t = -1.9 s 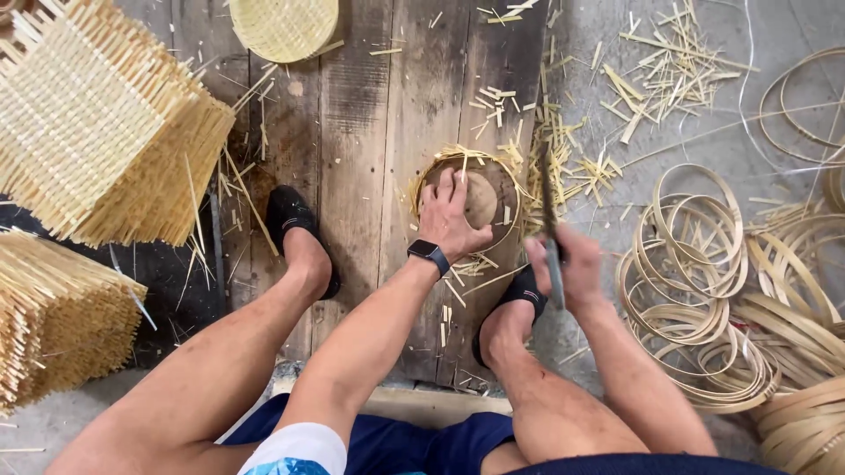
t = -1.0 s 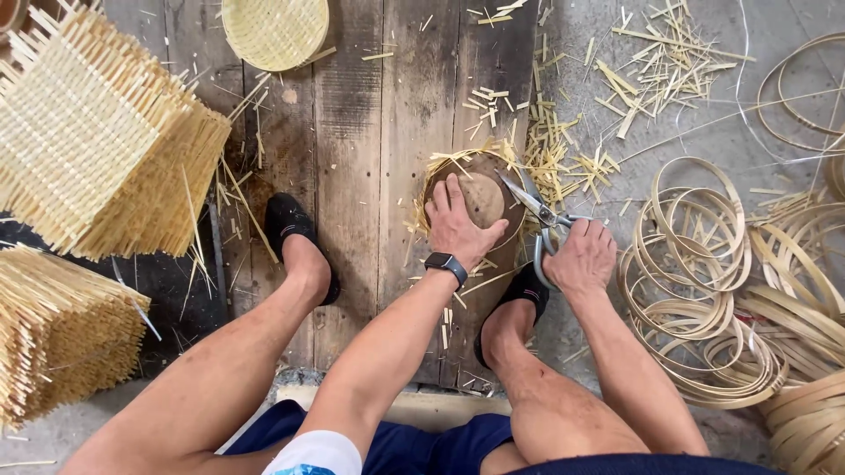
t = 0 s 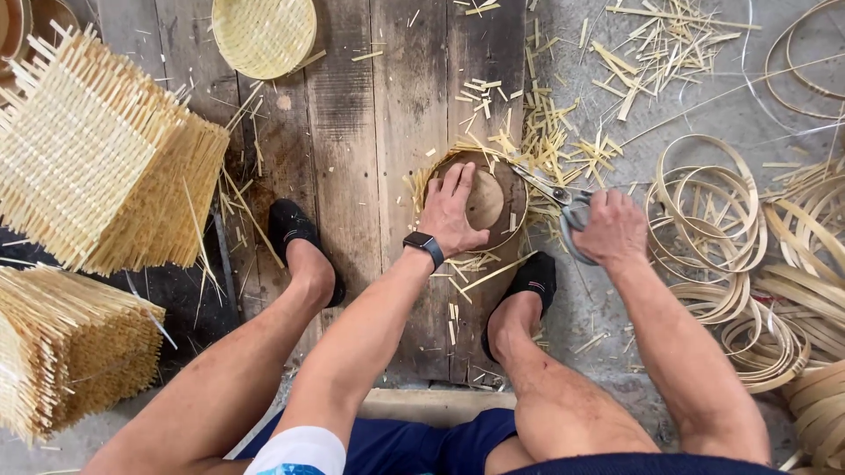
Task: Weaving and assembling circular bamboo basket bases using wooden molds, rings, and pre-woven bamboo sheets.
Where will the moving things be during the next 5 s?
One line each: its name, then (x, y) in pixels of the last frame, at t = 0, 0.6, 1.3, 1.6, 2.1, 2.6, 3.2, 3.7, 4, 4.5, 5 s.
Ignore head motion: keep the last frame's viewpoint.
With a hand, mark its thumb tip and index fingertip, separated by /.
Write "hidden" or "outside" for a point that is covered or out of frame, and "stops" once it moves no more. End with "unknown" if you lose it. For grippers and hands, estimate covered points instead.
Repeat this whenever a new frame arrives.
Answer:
large metal scissors: (561, 197) (552, 194) (547, 193) (553, 196) (575, 191) (595, 191) stops
round wooden mold: (477, 199) (475, 198) (470, 203) (468, 205) (466, 206) (478, 213) (481, 205) (473, 208) (471, 206) (491, 227) (524, 227)
round woven bamboo basket base: (475, 199) (476, 199) (469, 204) (469, 206) (466, 207) (479, 210) (481, 205) (473, 211) (470, 208) (482, 222) (463, 204)
left hand: (484, 235)/(469, 164) (491, 230)/(471, 162) (495, 234)/(469, 167) (481, 240)/(486, 174) (471, 245)/(496, 178) (499, 160)/(490, 157) (430, 184)/(425, 189) (421, 203)/(422, 200) (438, 228)/(442, 229) (453, 217)/(458, 204) (422, 176)/(431, 176)
right hand: (570, 216)/(597, 206) (563, 213)/(582, 200) (554, 211)/(579, 197) (572, 213)/(587, 205) (579, 206)/(600, 214) (522, 203)/(523, 205) (523, 222)/(527, 224) (517, 232)/(511, 233) (503, 242)/(500, 244) (478, 248)/(519, 212) (548, 233)/(540, 240)

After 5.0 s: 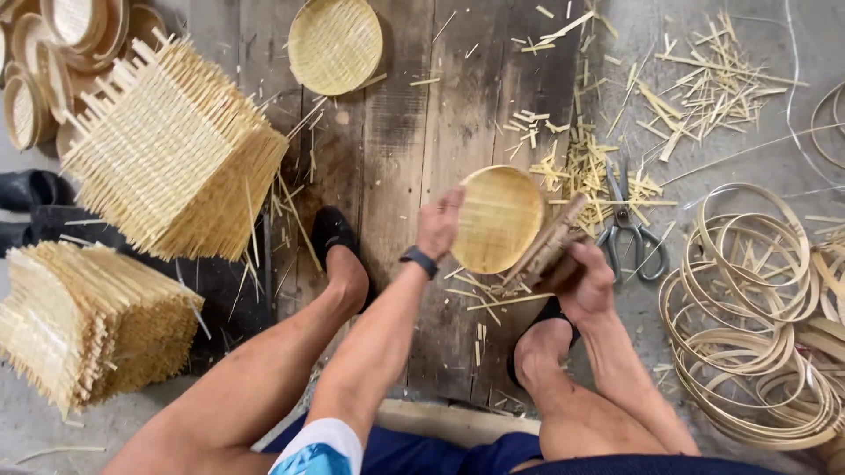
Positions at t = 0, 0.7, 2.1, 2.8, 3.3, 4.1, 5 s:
round wooden mold: (552, 247) (604, 262) (630, 310) (537, 229) (511, 226) hidden hidden
round woven bamboo basket base: (496, 219) (542, 219) (328, 39) (341, 59) stops
woven bamboo sheet: (156, 140) (156, 140) (156, 140) (175, 152) (160, 146) (498, 212) (508, 230)
left hand: (459, 189)/(466, 191) (539, 259)/(533, 218) (336, 108)/(344, 88) (243, 198)/(194, 141) (199, 198)/(182, 177) (450, 225)/(428, 194) (475, 189)/(454, 159)
right hand: (575, 254)/(566, 261) (644, 272)/(611, 253) (656, 275)/(635, 239) (560, 250)/(562, 217) (554, 264)/(547, 259) (541, 225)/(546, 211) outside

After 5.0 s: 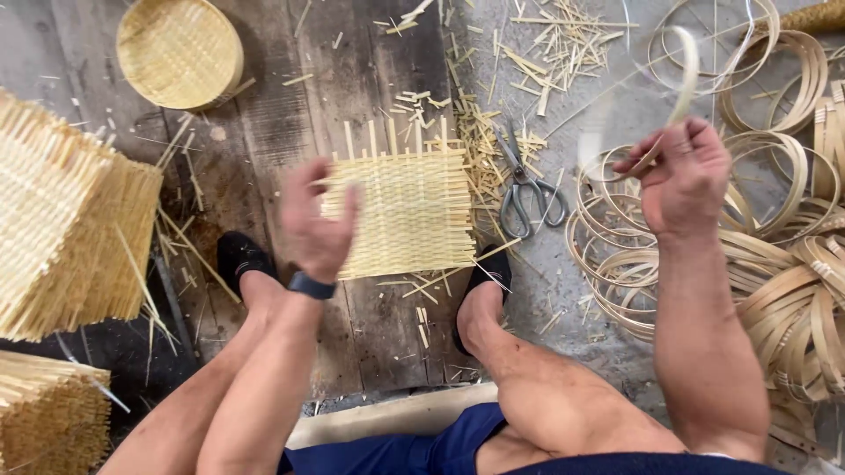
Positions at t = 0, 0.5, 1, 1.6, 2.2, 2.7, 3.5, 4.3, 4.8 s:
thin bamboo ring: (647, 106) (470, 193) (441, 143) (434, 284) (399, 165) (394, 184) (408, 216) stops
left hand: (357, 187)/(327, 161) (372, 160)/(396, 172) (342, 173)/(381, 170) (360, 163)/(396, 227) (308, 171)/(341, 173) (303, 167)/(330, 172) (354, 219)/(348, 214) (356, 225)/(350, 219) (401, 174)/(404, 166)
right hand: (656, 127)/(650, 134) (543, 118)/(532, 156) (526, 100)/(528, 142) (398, 236)/(389, 226) (496, 147)/(461, 168) (468, 171)/(457, 176) (453, 208)/(461, 202) (459, 211)/(470, 205) (384, 273)/(376, 223)

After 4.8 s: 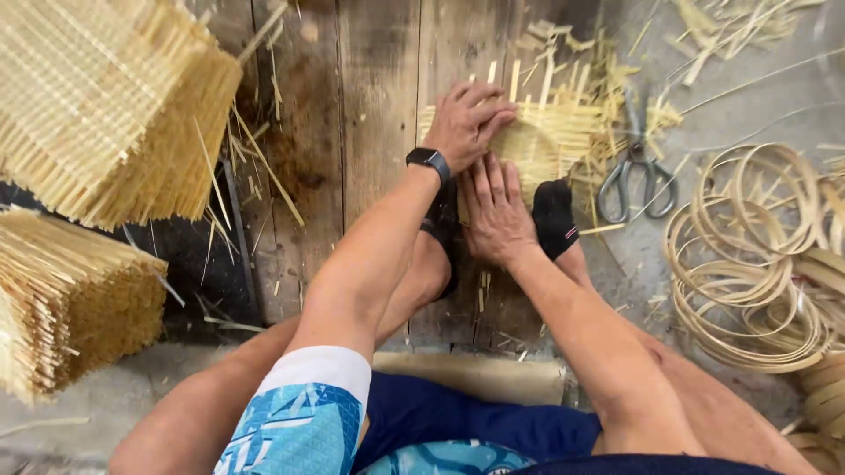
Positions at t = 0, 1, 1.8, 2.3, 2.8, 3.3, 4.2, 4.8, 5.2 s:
large metal scissors: (635, 153) (635, 153) (635, 153) (635, 153) (609, 169) (618, 213) (570, 173) (568, 171) (576, 165)
round wooden mold: hidden hidden hidden hidden (482, 160) (494, 164) (503, 173) (503, 184) (504, 169)
woven bamboo sheet: (515, 148) (495, 158) (480, 173) (489, 193) (484, 153) (489, 166) (497, 177) (496, 185) (497, 170)
thin bamboo ring: (498, 171) (493, 167) (480, 173) (489, 193) hidden hidden (497, 177) (497, 185) (499, 170)
left hand: (507, 116)/(512, 107) (504, 98)/(501, 101) (429, 86)/(426, 111) (477, 153)/(473, 142) (485, 207)/(493, 205) (511, 199)/(512, 131) (527, 205)/(517, 137) (503, 213)/(537, 163) (522, 198)/(498, 134)
right hand: (461, 222)/(468, 166) (522, 106)/(520, 103) (578, 108)/(573, 116) outside (588, 214)/(620, 192) (582, 231)/(602, 228) (587, 195)/(599, 186) (580, 186)/(601, 179) (579, 190)/(607, 177)

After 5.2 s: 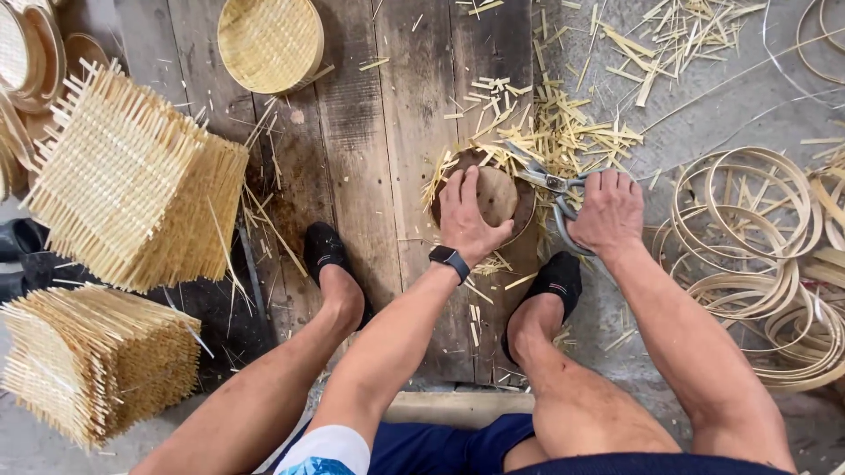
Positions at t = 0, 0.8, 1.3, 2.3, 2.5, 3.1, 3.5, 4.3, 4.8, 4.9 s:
large metal scissors: (556, 183) (565, 191) (566, 186) (546, 188) (560, 197) (549, 186) (555, 189) (559, 193) (589, 183) (615, 169)
round wooden mold: (485, 198) (483, 201) (479, 204) (479, 203) (472, 205) (477, 204) (474, 205) (469, 207) (475, 207) (484, 214)
thin bamboo ring: (485, 198) (484, 201) (478, 203) (480, 203) (472, 205) (477, 204) (474, 205) (469, 207) (475, 208) (477, 210)
left hand: (508, 222)/(471, 167) (501, 233)/(490, 172) (490, 238)/(501, 182) (505, 235)/(496, 177) (493, 237)/(476, 173) (503, 233)/(485, 174) (492, 240)/(494, 183) (491, 242)/(484, 176) (488, 237)/(498, 179) (484, 177)/(464, 145)
right hand: (571, 206)/(597, 189) (585, 205)/(608, 203) (575, 203)/(608, 197) (546, 210)/(584, 190) (576, 209)/(598, 205) (559, 209)/(583, 196) (570, 203)/(595, 194) (573, 208)/(595, 198) (589, 197)/(610, 205) (593, 197)/(633, 199)

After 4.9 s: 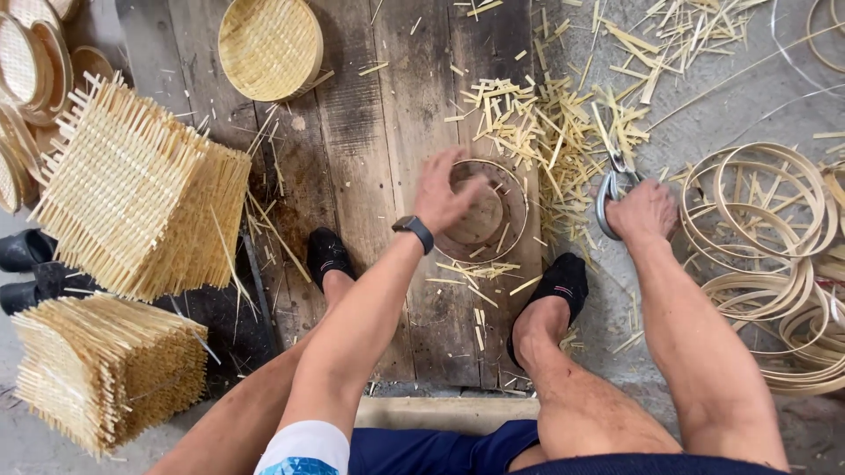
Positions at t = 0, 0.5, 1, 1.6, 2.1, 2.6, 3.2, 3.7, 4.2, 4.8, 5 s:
round wooden mold: (478, 212) (478, 212) (487, 224) (485, 227) (481, 225) (491, 222) (519, 237) (552, 253) (545, 274) (498, 258) (450, 238)
woven bamboo sheet: (478, 212) (489, 223) (488, 223) (489, 227) (487, 222) (486, 206) (487, 213) (444, 205) (276, 50) stops
thin bamboo ring: (478, 212) (489, 221) (489, 222) (489, 227) (487, 222) (489, 207) (487, 213) (444, 205) (276, 50) stops
left hand: (484, 179)/(464, 147) (517, 175)/(512, 171) (442, 197)/(437, 193) (454, 233)/(466, 232) (469, 257)/(477, 256) (451, 239)/(450, 220) (471, 186)/(482, 175) (500, 245)/(477, 199) (307, 115)/(317, 93) (352, 117)/(352, 98) (451, 194)/(459, 189)
right hand: (596, 198)/(636, 198) (532, 213)/(539, 215) (544, 225)/(569, 211) (528, 249)/(522, 248) (522, 266)/(518, 251) (525, 236)/(559, 205) (519, 240)/(548, 208) (595, 258)/(599, 222) (606, 274)/(610, 237) (574, 250)/(562, 210) (546, 202)/(517, 188)

